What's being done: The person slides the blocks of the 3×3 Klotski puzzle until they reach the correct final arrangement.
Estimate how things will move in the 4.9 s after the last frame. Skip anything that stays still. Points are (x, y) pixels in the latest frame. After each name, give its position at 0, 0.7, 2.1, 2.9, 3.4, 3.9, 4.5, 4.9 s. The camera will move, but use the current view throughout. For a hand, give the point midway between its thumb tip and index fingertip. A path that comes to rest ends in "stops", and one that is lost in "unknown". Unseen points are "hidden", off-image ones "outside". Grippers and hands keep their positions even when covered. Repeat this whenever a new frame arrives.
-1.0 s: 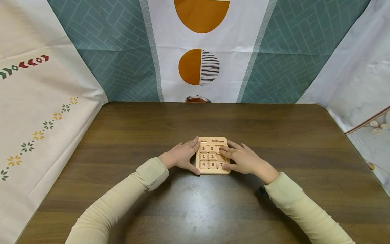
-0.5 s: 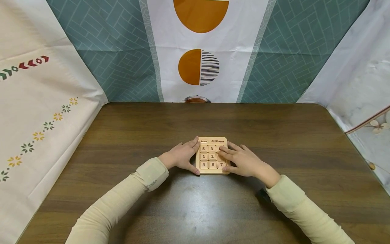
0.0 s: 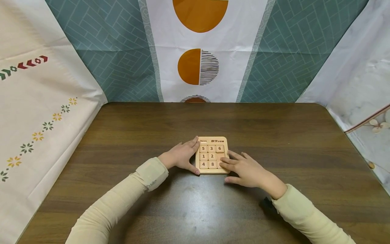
wooden tile numbered 5: (203, 148) (203, 148) (203, 148) (203, 148) (203, 149) (212, 149) stops
right hand: (220, 172) (217, 163) (210, 157) (214, 156) (205, 158) (213, 159) (205, 164) (204, 158)

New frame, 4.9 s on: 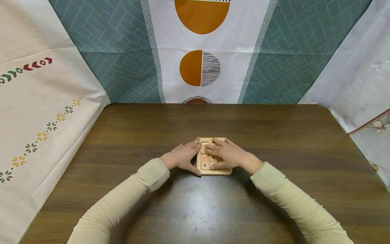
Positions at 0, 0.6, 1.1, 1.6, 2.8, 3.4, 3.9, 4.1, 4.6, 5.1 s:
wooden tile numbered 2: (213, 157) (213, 157) (206, 156) stops
wooden tile numbered 3: hidden (221, 149) (221, 149) (221, 149) (221, 149) (221, 149) (221, 149) (217, 149) (213, 149) (213, 149)
right hand: (206, 159) (215, 166) (207, 167) (211, 159) (222, 160) (221, 163) (219, 161) (216, 159) (213, 161) (220, 165)

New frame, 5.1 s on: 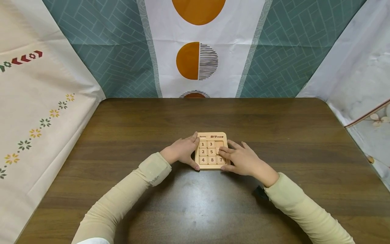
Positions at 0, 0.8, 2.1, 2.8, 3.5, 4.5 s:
wooden tile numbered 2: (203, 152) (203, 152) (207, 152) hidden hidden (212, 152)
right hand: (218, 160) (210, 162) (207, 163) (205, 156) (203, 156) (209, 153)

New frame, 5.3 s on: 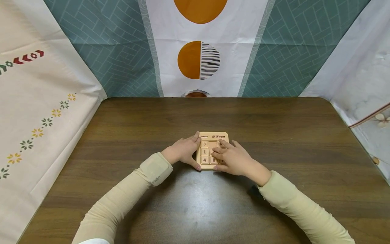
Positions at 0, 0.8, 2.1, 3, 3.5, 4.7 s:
wooden tile numbered 2: (213, 152) (213, 144) (213, 144) (213, 144) (222, 145) hidden
right hand: (210, 161) (217, 157) (218, 158) (211, 154) (219, 154) unknown

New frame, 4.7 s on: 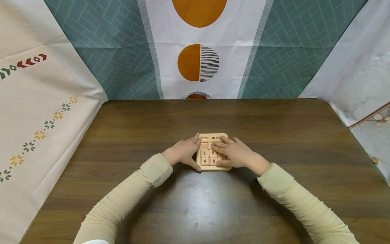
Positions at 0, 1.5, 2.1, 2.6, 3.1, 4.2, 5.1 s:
wooden tile numbered 4: (205, 161) (205, 161) (205, 161) (205, 154) stops
wooden tile numbered 8: (214, 161) (214, 161) hidden hidden (214, 161) (206, 161) (205, 161)

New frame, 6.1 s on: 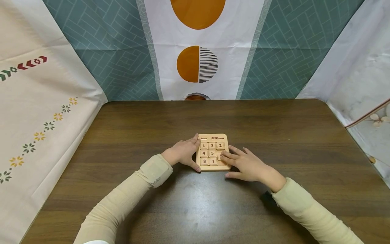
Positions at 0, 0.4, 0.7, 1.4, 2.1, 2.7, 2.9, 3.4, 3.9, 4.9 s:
wooden tile numbered 2: (221, 146) (221, 146) (221, 146) (221, 146) (221, 146) (220, 146) (220, 146) (220, 146) (219, 145) (212, 146)
wooden tile numbered 5: (213, 153) (213, 153) (213, 153) (213, 153) (221, 153) hidden hidden hidden hidden (221, 153)
right hand: (221, 167) (222, 173) (222, 173) (217, 163) (219, 162) (212, 157) unknown

